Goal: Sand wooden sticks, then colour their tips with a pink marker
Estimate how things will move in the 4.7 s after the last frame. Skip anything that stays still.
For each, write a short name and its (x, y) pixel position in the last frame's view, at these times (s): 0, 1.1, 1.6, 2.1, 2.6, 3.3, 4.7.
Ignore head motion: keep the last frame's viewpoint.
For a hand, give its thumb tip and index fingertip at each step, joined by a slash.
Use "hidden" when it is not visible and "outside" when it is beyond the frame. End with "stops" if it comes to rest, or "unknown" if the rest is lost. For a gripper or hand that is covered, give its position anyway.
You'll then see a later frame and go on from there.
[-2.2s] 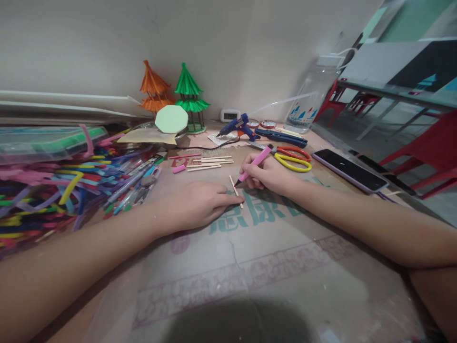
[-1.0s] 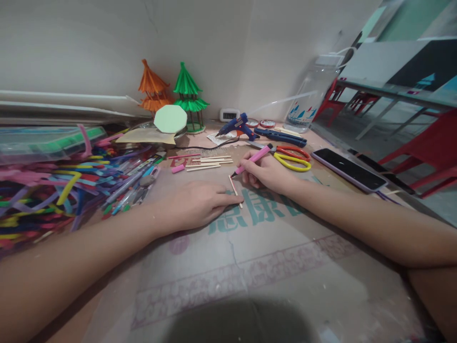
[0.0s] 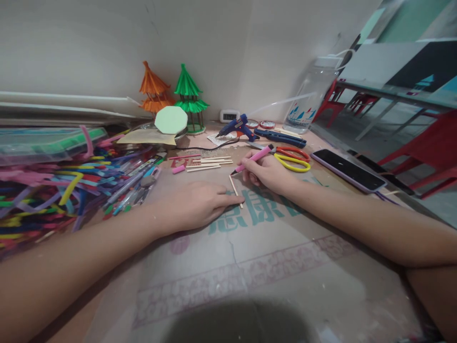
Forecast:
right hand: (238, 159)/(242, 168) (241, 168)/(243, 175) (240, 172)/(243, 178) (239, 165)/(242, 172) stops

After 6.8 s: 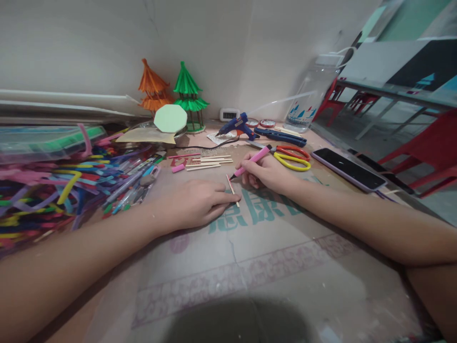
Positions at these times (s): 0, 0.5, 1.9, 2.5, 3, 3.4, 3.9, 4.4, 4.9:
right hand: (239, 162)/(240, 171) (240, 171)/(241, 178) (238, 162)/(239, 171) (239, 167)/(240, 174) (238, 162)/(240, 171) (238, 160)/(239, 170) (238, 160)/(239, 166) (238, 160)/(239, 167) (239, 164)/(240, 172)

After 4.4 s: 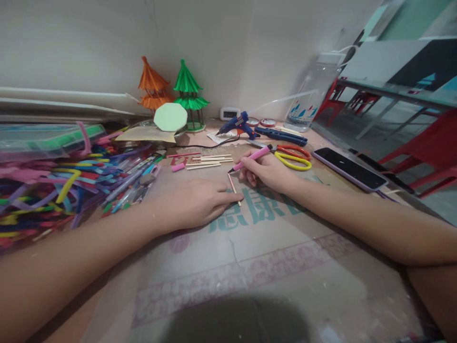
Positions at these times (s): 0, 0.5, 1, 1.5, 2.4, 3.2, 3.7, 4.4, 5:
right hand: (239, 159)/(239, 166) (240, 163)/(240, 172) (237, 159)/(239, 167) (240, 159)/(242, 168) (239, 158)/(242, 167) (239, 158)/(241, 166) (239, 160)/(241, 169) (240, 165)/(241, 172) (242, 171)/(243, 177)

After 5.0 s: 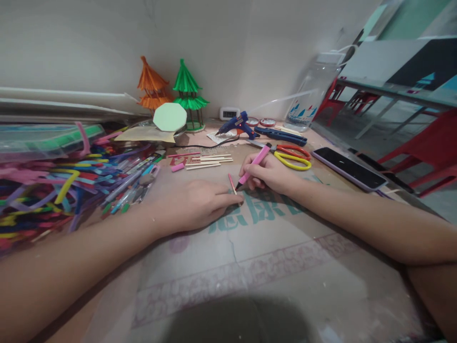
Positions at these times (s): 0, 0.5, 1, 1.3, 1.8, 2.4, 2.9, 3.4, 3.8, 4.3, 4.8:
left hand: (228, 205)/(240, 202) (226, 203)/(240, 202) (226, 202)/(239, 200) (227, 202)/(240, 200) (226, 202)/(240, 199) (226, 203)/(239, 200) (226, 203)/(235, 198) (226, 202)/(235, 200) (226, 203)/(235, 199) (226, 203)/(237, 199) (225, 189)/(232, 180)
right hand: (241, 170)/(243, 176) (239, 161)/(241, 169) (240, 167)/(241, 174) (240, 169)/(241, 175) (242, 169)/(242, 177) (240, 164)/(241, 171) (240, 158)/(242, 167) (241, 166)/(241, 173) (240, 160)/(242, 169) (240, 164)/(241, 172) (240, 168)/(242, 175)

